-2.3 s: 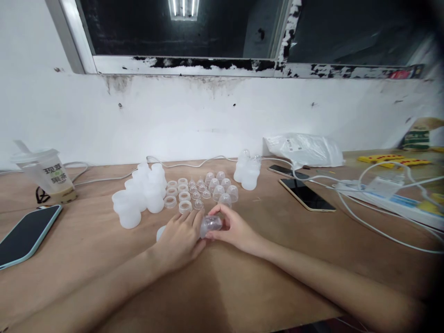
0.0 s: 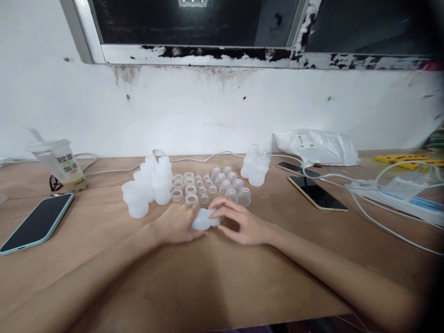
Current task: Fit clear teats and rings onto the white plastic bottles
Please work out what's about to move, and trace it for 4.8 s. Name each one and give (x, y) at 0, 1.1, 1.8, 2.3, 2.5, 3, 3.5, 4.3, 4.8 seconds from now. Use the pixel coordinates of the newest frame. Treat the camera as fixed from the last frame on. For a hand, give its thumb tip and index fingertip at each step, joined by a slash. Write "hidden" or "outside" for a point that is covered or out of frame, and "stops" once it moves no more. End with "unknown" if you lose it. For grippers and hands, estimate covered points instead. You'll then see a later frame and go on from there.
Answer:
white plastic bottle: (198, 220) (199, 211) (158, 206) (158, 206) (158, 208) (156, 204) stops
clear screw ring: (212, 218) (226, 199) (215, 219) (217, 226) (215, 225) (211, 224) (211, 223) (182, 212) (178, 207)
clear teat: (219, 218) (234, 198) (217, 218) (219, 223) (217, 222) (212, 219) (213, 218) (215, 216) (216, 203)
left hand: (206, 231)/(200, 212) (205, 219)/(201, 201) (158, 204)/(164, 186) (157, 205)/(163, 185) (166, 206)/(171, 187) (212, 228)/(215, 211) (205, 228)/(208, 217) (182, 226)/(187, 226) (188, 219)/(182, 221)
right hand: (220, 228)/(210, 219) (233, 209)/(222, 208) (219, 229)/(210, 215) (218, 226)/(214, 222) (214, 225)/(214, 217) (210, 220)/(210, 216) (215, 212)/(210, 212) (215, 220)/(213, 223) (215, 220)/(212, 222)

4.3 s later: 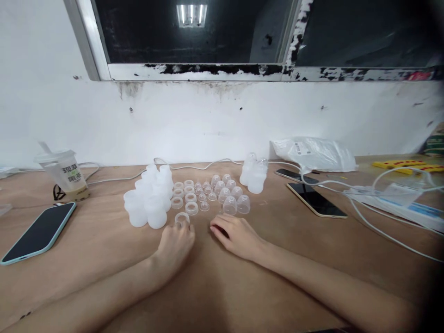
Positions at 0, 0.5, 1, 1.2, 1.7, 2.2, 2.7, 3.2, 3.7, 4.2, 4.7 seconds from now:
clear screw ring: (182, 220) (177, 215) stops
clear teat: (214, 224) (215, 211) (215, 207) stops
white plastic bottle: (255, 182) (255, 182) (255, 182) (255, 182) (255, 182) (258, 183) (212, 229) (183, 240) (192, 231) (188, 229) (199, 234)
clear dome cap: (259, 166) (259, 166) (259, 166) (259, 166) (260, 167) (270, 169) (235, 216) (214, 237) (220, 224) (238, 220) (237, 216)
clear screw ring: hidden hidden hidden hidden (259, 172) (264, 175) (223, 220) (204, 239) (200, 229) (199, 226) (209, 229)
clear teat: hidden hidden hidden hidden hidden hidden (233, 217) (219, 222) (207, 227) (207, 223) (217, 228)
left hand: (182, 234)/(186, 235) (188, 227)/(182, 229) (187, 227)/(181, 225) (187, 227)/(181, 226) (187, 228)/(182, 227) (187, 229)/(183, 229) (222, 249)/(214, 213) (214, 256)/(204, 231) (209, 242)/(204, 217) (207, 237)/(201, 214) (207, 238)/(208, 209)
right hand: (214, 228)/(212, 231) (214, 228)/(211, 230) (214, 227)/(210, 226) (213, 227)/(210, 226) (257, 176)/(257, 161) (261, 172)/(273, 162) (226, 225)/(229, 206) (208, 249)/(202, 228) (225, 234)/(211, 218) (235, 226)/(229, 211) (203, 237)/(210, 235)

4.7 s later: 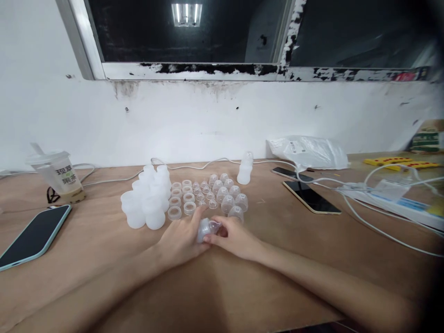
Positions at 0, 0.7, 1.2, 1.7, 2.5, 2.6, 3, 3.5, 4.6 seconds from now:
white plastic bottle: (198, 233) (194, 231) (195, 230) (114, 241) (129, 228) stops
clear screw ring: (208, 228) (205, 227) (206, 225) (204, 240) (204, 233) (202, 231) (199, 223) (194, 220) (191, 218)
clear teat: (216, 227) (213, 224) (214, 222) (207, 236) (206, 229) (203, 227) (201, 218) (207, 213) (205, 213)
white plastic bottle: (244, 173) (244, 173) (244, 173) (244, 173) (244, 173) (244, 173) (244, 173) (244, 173) (246, 163)
clear dome cap: (248, 157) (248, 157) (248, 157) (248, 157) (248, 157) (248, 157) (248, 157) (248, 157) (258, 152)
clear screw ring: (247, 164) (247, 164) (247, 164) (247, 164) (247, 164) (247, 164) (247, 164) (247, 164) (253, 156)
left hand: (206, 237)/(207, 208) (207, 244)/(205, 200) (208, 245)/(205, 202) (119, 233)/(111, 218) (131, 218)/(103, 194) (159, 227)/(146, 199) (202, 232)/(204, 212) (194, 225)/(199, 210) (198, 225)/(199, 211)
right hand: (202, 236)/(209, 234) (223, 242)/(216, 239) (221, 229)/(211, 225) (211, 242)/(203, 233) (197, 232)/(204, 225) (196, 228)/(202, 224) (201, 219)/(199, 217) (209, 217)/(204, 203) (252, 148)/(258, 144)

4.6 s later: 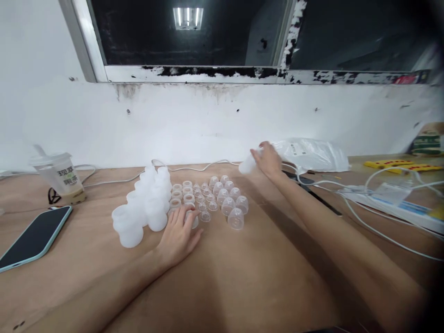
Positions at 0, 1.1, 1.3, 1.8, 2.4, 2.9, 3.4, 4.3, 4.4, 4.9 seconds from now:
white plastic bottle: (247, 165) (198, 240) (188, 229) (188, 229) (197, 237) (193, 239) (189, 240) (154, 228) stops
clear dome cap: (259, 154) (229, 233) (265, 197) (247, 214) stops
clear screw ring: (254, 158) (209, 236) (199, 224) (198, 223) (205, 232) (201, 233) (219, 225) (207, 244) stops
clear teat: hidden (217, 233) (207, 220) (206, 218) (212, 229) (205, 227) (229, 222) (208, 240) stops
left hand: (198, 227)/(199, 212) (215, 247)/(205, 225) (207, 234)/(198, 226) (206, 233)/(198, 224) (210, 247)/(202, 211) (207, 257)/(205, 216) (202, 252)/(195, 218) (165, 229)/(161, 210) (162, 229)/(159, 210) (162, 224)/(163, 205)
right hand: (253, 149)/(259, 146) (230, 243)/(225, 227) (257, 206)/(257, 190) (248, 220)/(249, 207) (200, 244)/(203, 232) (224, 268)/(217, 261) (229, 233)/(212, 217) (203, 244)/(208, 238) (203, 245)/(209, 238) (202, 245)/(206, 241)

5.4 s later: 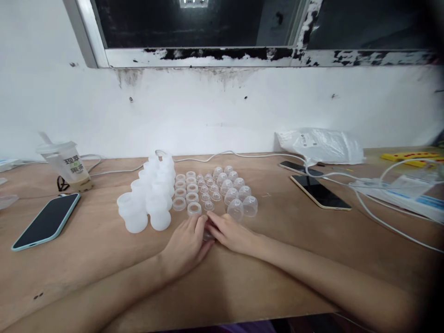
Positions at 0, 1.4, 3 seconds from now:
clear screw ring: (207, 231) (180, 211) (179, 211)
clear teat: (209, 226) (218, 216) (219, 205)
left hand: (210, 239)/(210, 224) (178, 220)/(188, 216) (196, 229)/(203, 222)
right hand: (205, 225)/(205, 227) (217, 223)/(218, 225) (224, 198)/(222, 185)

